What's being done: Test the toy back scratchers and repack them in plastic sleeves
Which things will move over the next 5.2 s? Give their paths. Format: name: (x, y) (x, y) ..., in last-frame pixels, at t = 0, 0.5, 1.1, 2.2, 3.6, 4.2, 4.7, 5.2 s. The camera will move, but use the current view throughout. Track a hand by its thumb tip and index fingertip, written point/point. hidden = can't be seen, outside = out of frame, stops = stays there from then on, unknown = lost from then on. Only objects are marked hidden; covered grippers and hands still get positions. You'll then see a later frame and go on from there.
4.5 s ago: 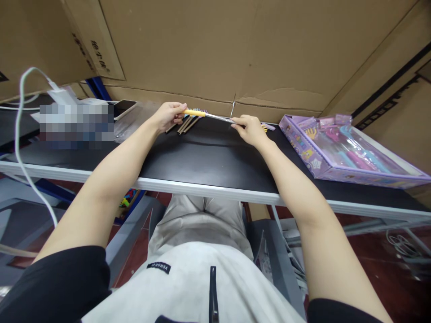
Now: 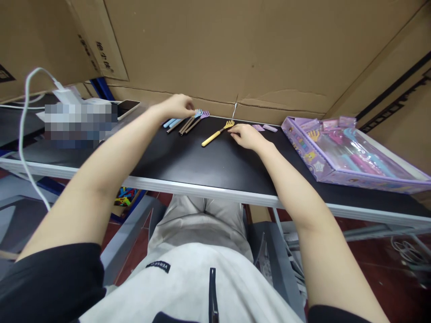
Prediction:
yellow claw back scratcher with metal rod: (222, 131) (223, 128) (232, 119) (232, 109) (241, 112) (235, 116) (217, 125) (221, 126)
yellow handle grip: (211, 138) (213, 132) (215, 123) (207, 111) (206, 115) (221, 123) (214, 135) (222, 138)
left hand: (194, 115)/(192, 114) (213, 133)/(212, 131) (222, 124)/(217, 128) (208, 112)/(204, 116) (211, 116)/(209, 121) (227, 122)/(222, 127) (217, 127)/(217, 131) (217, 137)/(227, 137)
right hand: (232, 134)/(225, 134) (236, 129)/(232, 130) (232, 111)/(240, 118) (249, 94)/(249, 109) (258, 99)/(257, 112) (232, 102)/(236, 119) (217, 131)/(216, 130) (220, 139)/(220, 134)

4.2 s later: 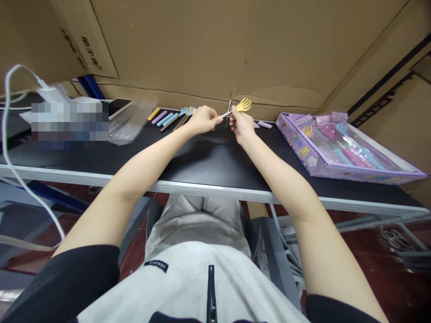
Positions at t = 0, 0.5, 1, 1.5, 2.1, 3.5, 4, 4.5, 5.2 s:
yellow claw back scratcher with metal rod: (230, 113) (212, 122) (216, 124) (221, 127) (225, 124) stops
yellow handle grip: (215, 120) (209, 133) (217, 136) (222, 135) (228, 131) (229, 137) stops
clear plastic sleeve: (131, 122) (131, 122) (131, 122) (131, 122) (131, 122) hidden (182, 102) (203, 114) (185, 111)
left hand: (221, 119)/(217, 124) (212, 124)/(212, 129) (213, 134)/(222, 134) (216, 135)/(220, 137) (169, 111)/(169, 109) unknown
right hand: (226, 99)/(231, 116) (212, 129)/(211, 128) (216, 137)/(216, 132) (220, 136)/(220, 131) (228, 134)/(227, 130) (227, 131)/(227, 130) (216, 122)/(216, 121) (211, 126)/(212, 120) (209, 129)/(215, 127)

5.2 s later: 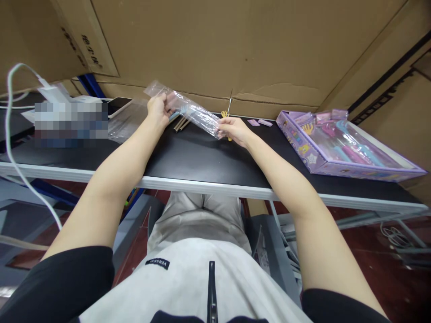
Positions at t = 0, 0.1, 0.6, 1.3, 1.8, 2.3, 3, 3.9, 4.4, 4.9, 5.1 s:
yellow claw back scratcher with metal rod: (226, 120) (226, 120) (226, 120) (226, 120) (226, 123) (226, 124) (226, 125) (203, 126) (203, 115) (200, 120) (199, 120)
yellow handle grip: (230, 136) (230, 136) (230, 136) (230, 136) (235, 128) (238, 126) (243, 123) (218, 127) (215, 118) (216, 122) (215, 122)
clear plastic sleeve: (186, 109) (188, 110) (192, 117) (186, 122) (181, 122) (179, 122) (179, 122) (186, 125) (194, 112) (195, 117) (195, 118)
left hand: (167, 82)/(167, 88) (172, 85)/(170, 93) (197, 104)/(176, 71) (204, 131)/(207, 130) (199, 130)/(199, 127) (202, 132)/(199, 127) (207, 135)/(201, 126) (214, 136)/(211, 131) (200, 123)/(205, 112) (193, 119)/(199, 116) (194, 121)/(200, 117)
right hand: (210, 127)/(216, 125) (209, 125)/(215, 125) (210, 126)/(215, 127) (214, 126)/(218, 128) (235, 134)/(236, 130) unknown

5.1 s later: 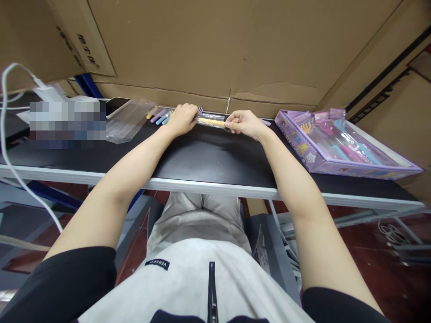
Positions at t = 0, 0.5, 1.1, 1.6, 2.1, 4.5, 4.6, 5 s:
yellow claw back scratcher with metal rod: (197, 120) (195, 120) (196, 119) (202, 120) (210, 135) (214, 126) stops
yellow handle grip: (213, 122) (211, 122) (211, 120) (209, 126) (208, 138) (215, 135) stops
clear plastic sleeve: (193, 118) (194, 118) (194, 118) (200, 118) (213, 137) (217, 130) stops
left hand: (193, 121)/(198, 117) (195, 121)/(201, 119) (195, 123)/(202, 119) (205, 119)/(211, 115) (214, 136)/(222, 125) unknown
right hand: (216, 128)/(228, 124) (214, 128)/(226, 124) (215, 126)/(229, 119) (208, 136)/(205, 123) (212, 138)/(209, 139) (218, 132)/(216, 128) stops

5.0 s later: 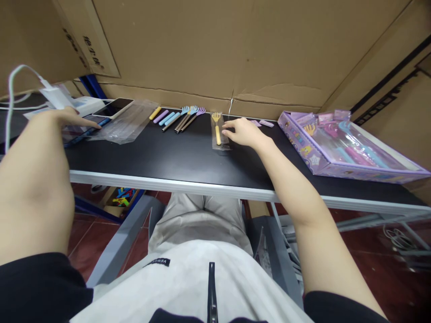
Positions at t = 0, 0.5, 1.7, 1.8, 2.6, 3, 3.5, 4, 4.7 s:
yellow claw back scratcher with metal rod: (217, 127) (217, 127) (214, 131) (213, 131) (212, 131) (211, 130) (209, 131) (205, 130) (200, 133)
yellow handle grip: (218, 135) (218, 135) (204, 141) (201, 142) (194, 144) (186, 142) (175, 139) (169, 139) (167, 139)
clear plastic sleeve: (220, 131) (220, 131) (211, 135) (210, 135) (208, 134) (205, 133) (197, 134) (190, 135) (188, 135)
small purple label card: hidden hidden (254, 122) (254, 122) (254, 122) (253, 124) (249, 129) (237, 124) (235, 125)
left hand: (117, 125)/(86, 115) (121, 99)/(114, 95) (216, 133)/(216, 138) (216, 132)/(215, 137) (209, 132)/(213, 133) (203, 133)/(210, 133) (202, 136)/(211, 129) (206, 129)/(208, 127) (213, 130)/(218, 126)

